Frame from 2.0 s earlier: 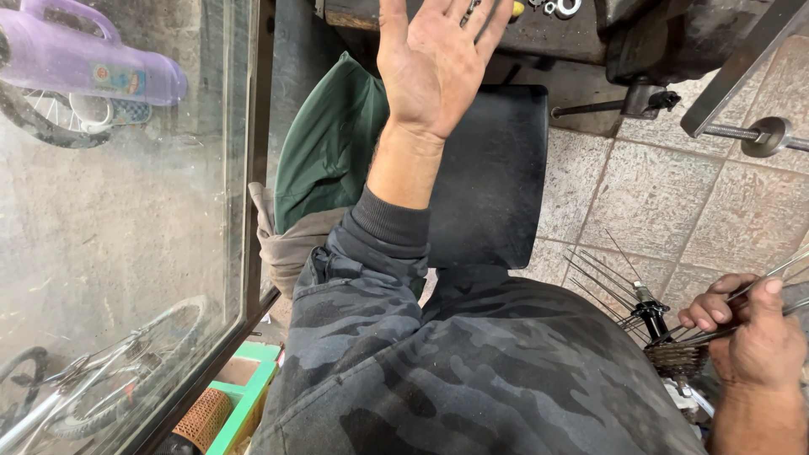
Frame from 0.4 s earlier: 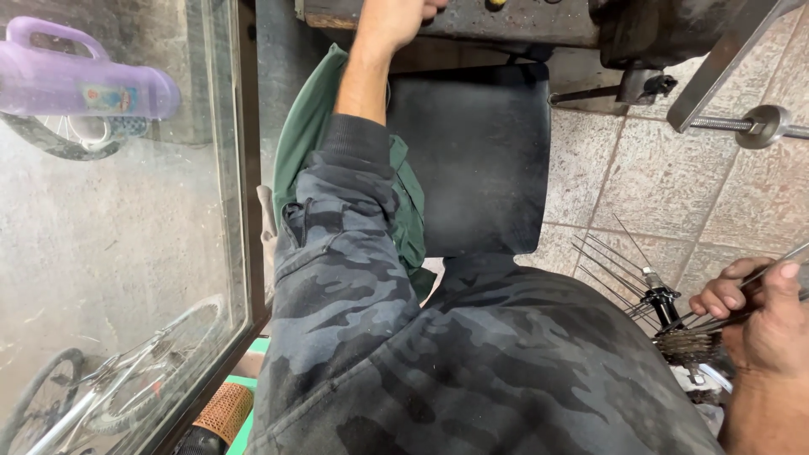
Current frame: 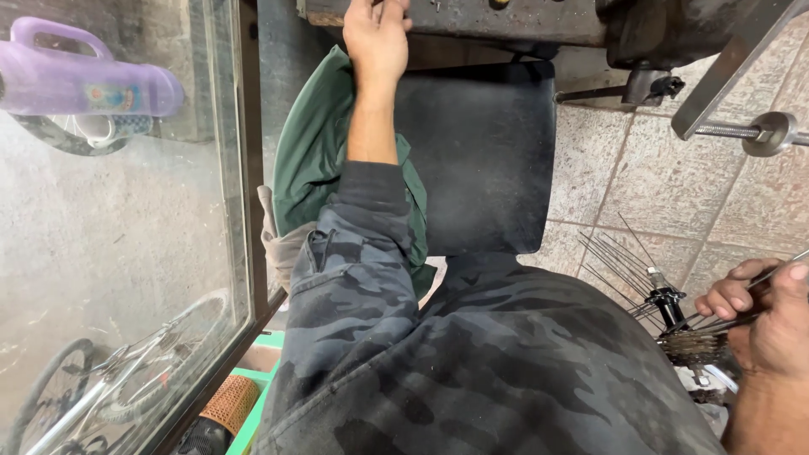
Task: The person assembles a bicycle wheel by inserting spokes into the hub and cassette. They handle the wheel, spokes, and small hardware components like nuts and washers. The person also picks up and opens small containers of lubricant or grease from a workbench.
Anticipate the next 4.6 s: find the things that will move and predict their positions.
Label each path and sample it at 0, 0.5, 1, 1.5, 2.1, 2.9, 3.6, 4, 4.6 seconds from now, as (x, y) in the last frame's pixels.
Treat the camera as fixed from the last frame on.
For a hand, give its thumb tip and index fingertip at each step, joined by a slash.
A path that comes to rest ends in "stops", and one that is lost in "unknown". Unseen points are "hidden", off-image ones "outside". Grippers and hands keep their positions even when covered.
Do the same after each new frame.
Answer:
right hand: (804, 264)/(747, 278) (808, 267)/(752, 281) (805, 268)/(744, 278) (808, 273)/(747, 281) outside/(753, 286) outside/(750, 291) stops

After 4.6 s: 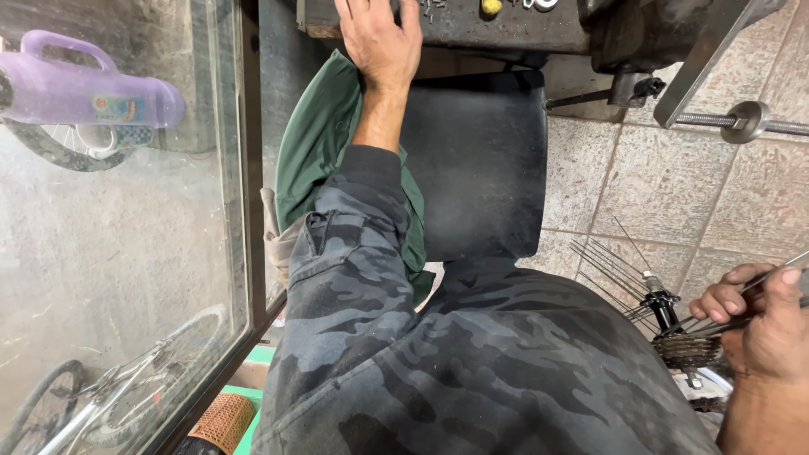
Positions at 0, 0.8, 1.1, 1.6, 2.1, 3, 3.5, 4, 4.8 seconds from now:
left hand: outside outside (410, 1)/outside (435, 10)/(420, 6) (419, 21)/(420, 17) (478, 59)/(450, 14) (481, 65)/(447, 5) (442, 30)/(429, 4) (509, 73)/(503, 65)
right hand: (803, 274)/(741, 282) (799, 272)/(741, 280) (803, 271)/(743, 280) (804, 268)/(743, 277) (798, 261)/(738, 272) (800, 263)/(742, 277) (804, 267)/(745, 278) (800, 262)/(741, 274) (746, 269)/(713, 264)

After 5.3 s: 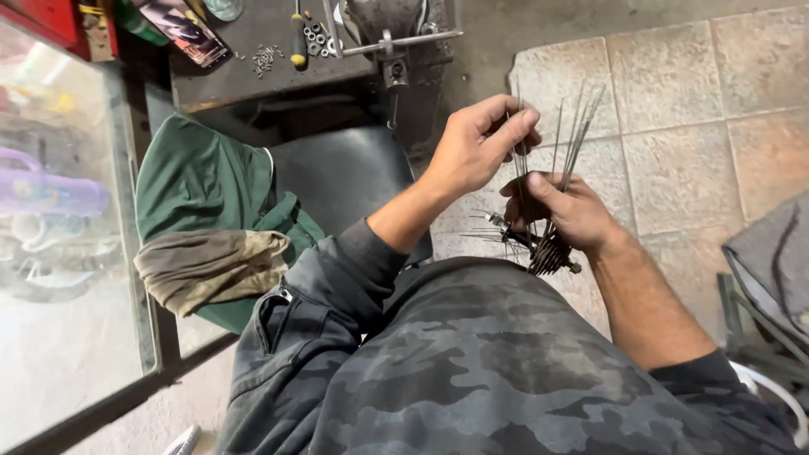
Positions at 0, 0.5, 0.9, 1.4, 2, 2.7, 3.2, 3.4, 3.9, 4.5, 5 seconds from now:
bicycle hub with cassette and spokes: (538, 248) (628, 302) (690, 292) (748, 276) (754, 246) (644, 308) (599, 306) (586, 311) (546, 370) (430, 382) (495, 357)
left hand: (532, 117)/(538, 119) (666, 212)/(647, 180) (694, 231)/(667, 207) (677, 253)/(661, 241) (632, 253)/(610, 279) (565, 273)/(553, 261) (609, 232)/(595, 242) (605, 236)/(586, 243) (476, 305)/(473, 325) (348, 376)/(298, 327) (419, 270)/(439, 244)
right hand: (531, 177)/(513, 197) (613, 227)/(580, 246) (767, 215)/(712, 236) outside outside (707, 240)/(657, 227) (588, 271)/(575, 274) (578, 295)/(562, 280) (490, 337)/(483, 336) (385, 363)/(375, 355) (448, 311)/(443, 302)

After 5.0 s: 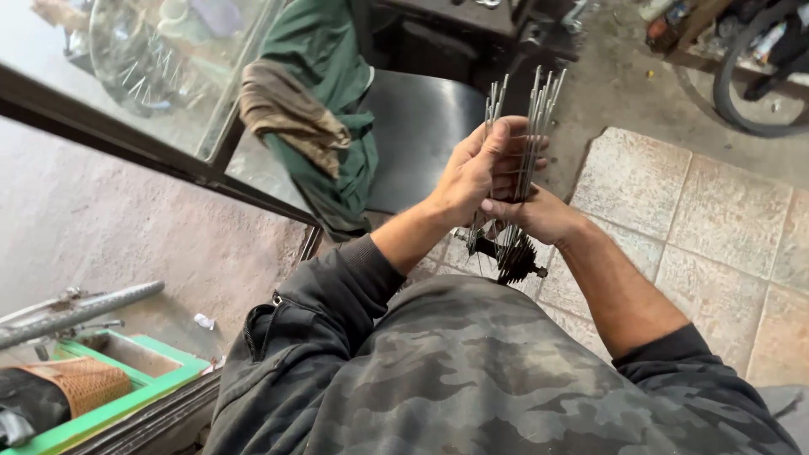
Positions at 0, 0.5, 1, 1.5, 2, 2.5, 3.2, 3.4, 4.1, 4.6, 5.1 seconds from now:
bicycle hub with cassette and spokes: (508, 254) (611, 261) (632, 238) (640, 199) (638, 204) (674, 238) (630, 270) (626, 254) (458, 176) (391, 123) (385, 95)
left hand: (500, 121)/(522, 119) (629, 139)/(613, 128) (611, 121)/(619, 120) (590, 107)/(596, 120) (504, 139)/(516, 151) (520, 171)/(513, 163) (678, 205)/(681, 221) (655, 176)/(662, 193) (445, 70)/(452, 78) outside (390, 103)/(376, 86)
right hand: (486, 204)/(482, 200) (587, 206)/(576, 200) (608, 185)/(596, 174) (644, 146)/(616, 158) (723, 145)/(674, 161) (718, 180)/(680, 199) (607, 254)/(597, 251) (601, 236)/(592, 238) (445, 149)/(443, 166) (383, 88)/(379, 103) (372, 46)/(370, 66)

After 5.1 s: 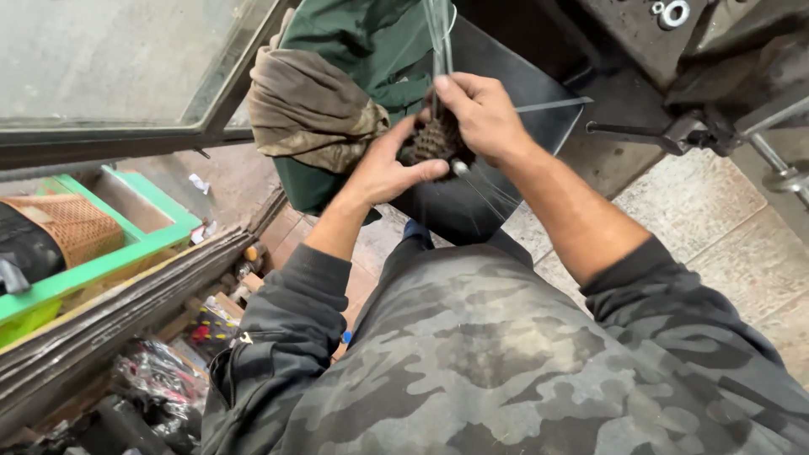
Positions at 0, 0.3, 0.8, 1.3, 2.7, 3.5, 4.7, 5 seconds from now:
bicycle hub with cassette and spokes: (436, 142) (440, 141) (400, 85) (398, 83) (485, 85) stops
handful of small metal spoke nipples: outside outside outside outside outside outside (537, 33) (534, 38)
left hand: (436, 168)/(429, 117) (426, 123)/(452, 123) (394, 123)/(384, 116) (385, 185)/(380, 172) outside outside outside outside
right hand: (443, 83)/(430, 100) (477, 70)/(465, 86) (445, 26)/(435, 32) (419, 53)/(418, 49) (533, 17)/(518, 3) (532, 10)/outside (539, 14)/(529, 2) (535, 18)/(517, 2)

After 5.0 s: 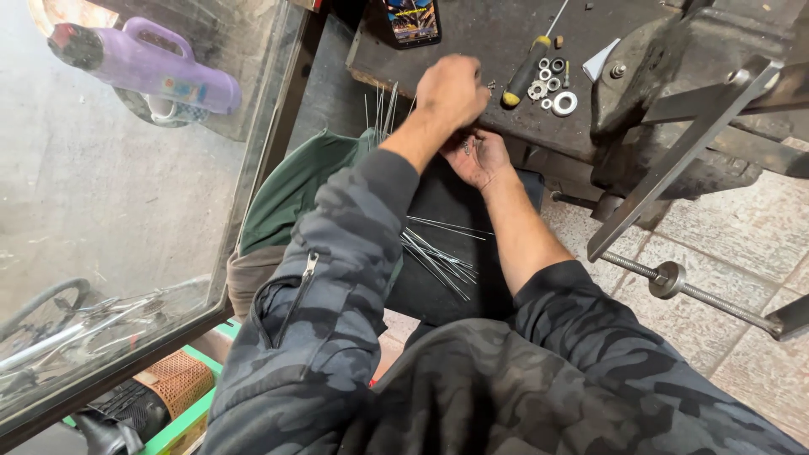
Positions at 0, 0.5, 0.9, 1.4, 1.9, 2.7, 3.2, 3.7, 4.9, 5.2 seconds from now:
handful of small metal spoke nipples: (470, 148) (470, 145) hidden hidden hidden hidden outside hidden outside outside
left hand: (474, 92)/(470, 88) (488, 88)/(484, 74) (478, 128)/(471, 127) (446, 238)/(445, 232) (404, 258)/(443, 261) (332, 387)/(370, 366) outside outside outside outside
right hand: (470, 127)/(448, 122) (470, 122)/(454, 120) (472, 127)/(459, 125) (484, 196)/(479, 212) (427, 248)/(423, 265) outside outside outside unknown

